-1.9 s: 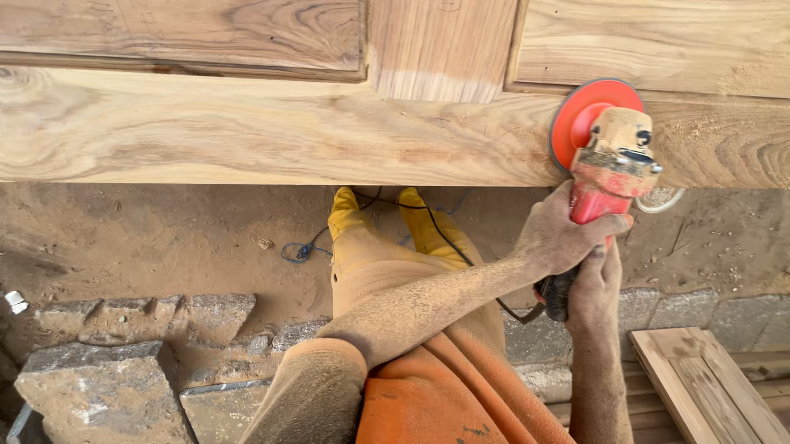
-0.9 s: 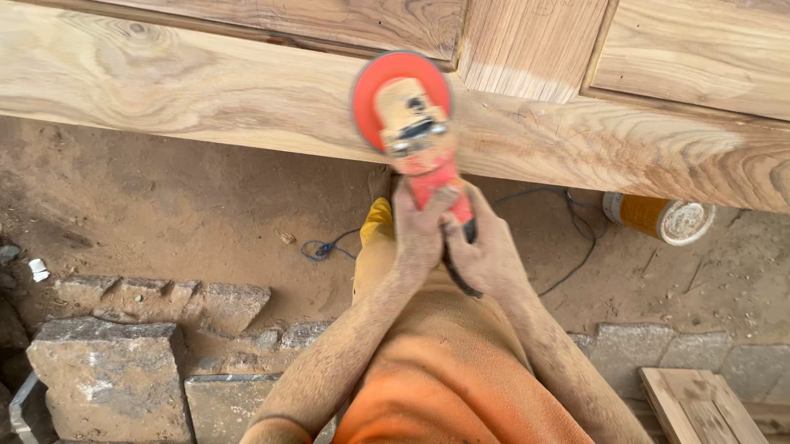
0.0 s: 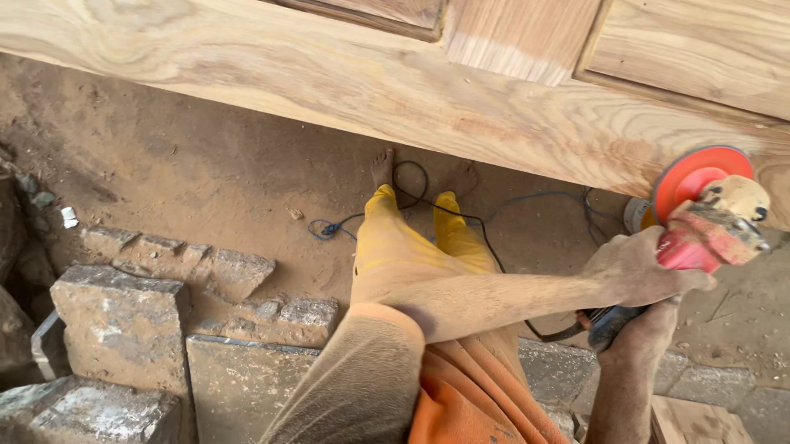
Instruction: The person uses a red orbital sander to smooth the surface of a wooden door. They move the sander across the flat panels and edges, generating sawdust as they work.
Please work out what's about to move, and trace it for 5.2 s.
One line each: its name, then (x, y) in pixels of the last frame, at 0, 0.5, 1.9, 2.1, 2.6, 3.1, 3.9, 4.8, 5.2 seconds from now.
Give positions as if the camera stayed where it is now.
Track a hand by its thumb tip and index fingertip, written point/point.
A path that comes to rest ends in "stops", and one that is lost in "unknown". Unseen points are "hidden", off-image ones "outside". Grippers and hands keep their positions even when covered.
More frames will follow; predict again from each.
red orbital sander: (704, 232) (353, 118) (475, 149) (359, 123) (548, 162) (672, 232) (437, 151) outside outside
left hand: (700, 277)/(669, 242) (383, 151)/(381, 138) (491, 186)/(483, 168) (391, 159)/(384, 141) (564, 200)/(554, 182) (683, 278)/(652, 242) (458, 186)/(454, 165) outside/(776, 252) outside
right hand: (685, 286)/(638, 258) (378, 177)/(392, 146) (478, 207)/(488, 182) (390, 183)/(402, 151) (551, 225)/(554, 202) (658, 287)/(633, 269) (453, 211)/(462, 182) outside/(740, 273) outside/(767, 218)

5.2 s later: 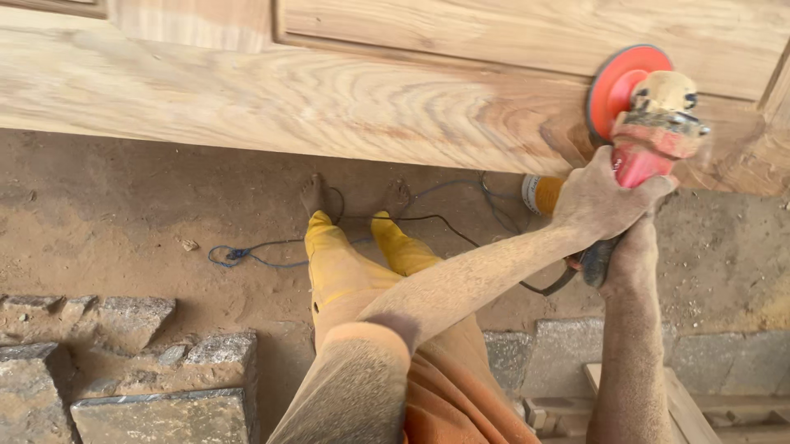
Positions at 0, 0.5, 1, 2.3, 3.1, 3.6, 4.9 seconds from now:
red orbital sander: (653, 138) (382, 81) (374, 126) (243, 177) (609, 217) (562, 216) (716, 223)
left hand: (672, 183)/(622, 168) (395, 126)/(386, 110) (400, 157)/(392, 141) (284, 207)/(280, 186) (633, 262)/(608, 229) (580, 256)/(560, 226) (723, 265)/(688, 237)
right hand: (654, 198)/(610, 188) (415, 154)/(402, 147) (399, 186)/(406, 156) (284, 235)/(293, 195) (618, 269)/(593, 258) (559, 271)/(546, 257) (711, 276)/(675, 264)

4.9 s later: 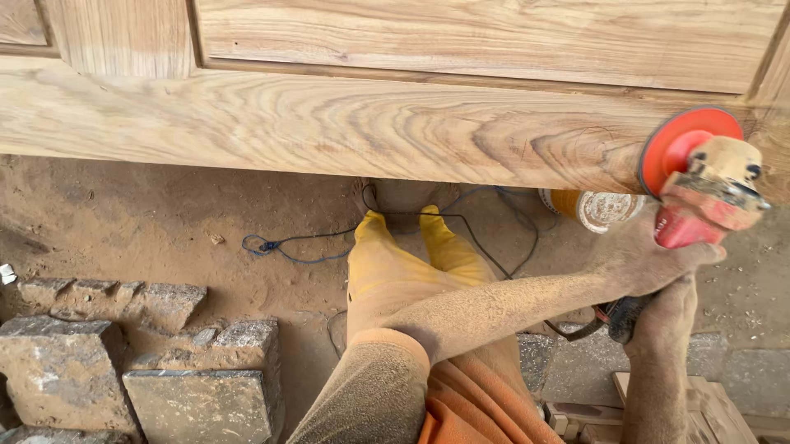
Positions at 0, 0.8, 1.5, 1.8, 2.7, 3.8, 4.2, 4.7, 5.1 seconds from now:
red orbital sander: (705, 206) (265, 126) (702, 218) (635, 223) (602, 199) (435, 110) (467, 134) (625, 146) (574, 79)
left hand: (704, 252)/(673, 221) (298, 158)/(300, 141) (716, 268)/(674, 235) (650, 274)/(617, 244) (614, 240)/(596, 210) (464, 146)/(453, 124) (490, 171)/(481, 144) (650, 176)/(620, 158) (596, 111)/(572, 90)
right hand: (694, 266)/(660, 252) (298, 200)/(318, 162) (687, 280)/(666, 259) (620, 286)/(611, 261) (595, 259)/(588, 236) (459, 180)/(469, 145) (484, 198)/(493, 165) (586, 175)/(580, 154) unknown

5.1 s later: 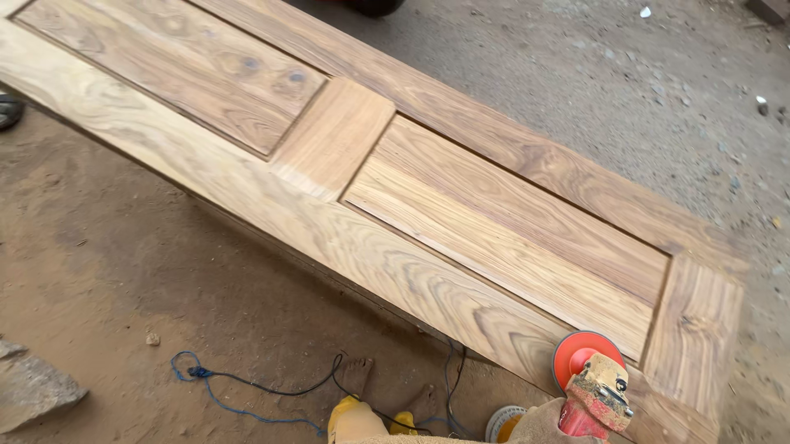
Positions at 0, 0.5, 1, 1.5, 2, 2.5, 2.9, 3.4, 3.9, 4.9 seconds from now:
red orbital sander: (595, 406) (553, 362) (439, 315) (400, 310) outside outside outside outside outside outside
left hand: (613, 434)/(596, 415) (563, 390)/(545, 368) (447, 343)/(448, 331) (414, 339)/(418, 332) outside outside outside outside outside outside

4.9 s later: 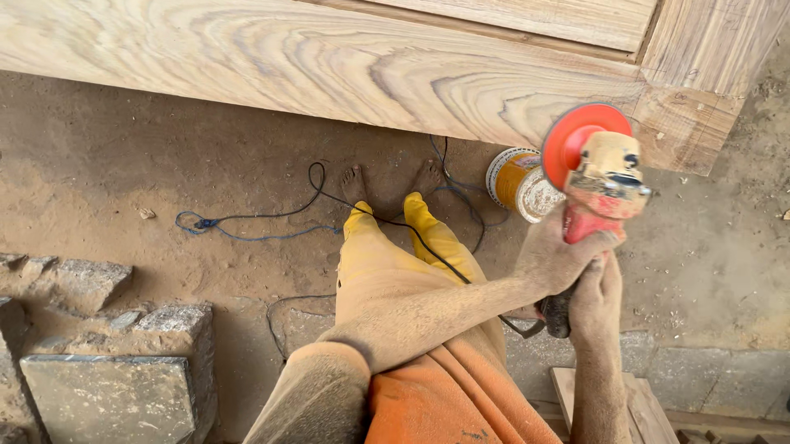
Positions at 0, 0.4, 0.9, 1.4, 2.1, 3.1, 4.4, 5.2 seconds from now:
red orbital sander: (604, 197) (597, 209) (227, 165) (287, 158) (197, 94) (629, 173) outside outside
left hand: (612, 236)/(592, 210) (599, 250)/(578, 219) (265, 195)/(274, 181) (311, 197)/(316, 175) (224, 136)/(237, 119) (643, 208)/(616, 184) outside/(28, 26) outside
right hand: (602, 251)/(582, 237) (571, 266)/(568, 241) (268, 233)/(295, 186) (313, 228)/(329, 190) (236, 173)/(250, 140) (606, 234)/(586, 217) (132, 70)/(130, 34) outside

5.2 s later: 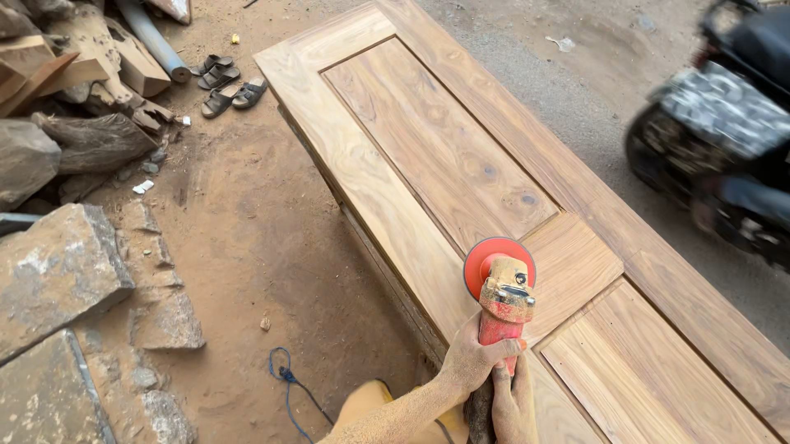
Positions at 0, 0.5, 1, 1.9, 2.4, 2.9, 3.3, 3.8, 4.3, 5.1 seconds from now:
red orbital sander: (505, 306) (552, 250) (522, 214) (494, 188) (490, 181) (498, 185) (507, 188) (504, 181) (513, 197) (557, 252)
left hand: (520, 339)/(514, 316) (557, 268)/(551, 262) (514, 217)/(517, 216) (494, 191)/(492, 199) (493, 181)/(490, 190) (498, 182)/(497, 192) (505, 185)/(505, 197) (502, 180)/(503, 191) (507, 188)/(510, 200) (551, 246)/(552, 259)
right hand: (500, 354)/(505, 334) (540, 291)/(539, 285) (505, 244)/(514, 240) (482, 199)/(490, 203) (484, 194)/(484, 200) (492, 198)/(488, 206) (496, 199)/(494, 208) (491, 191)/(492, 198) (501, 213)/(504, 222) (540, 271)/(539, 281)

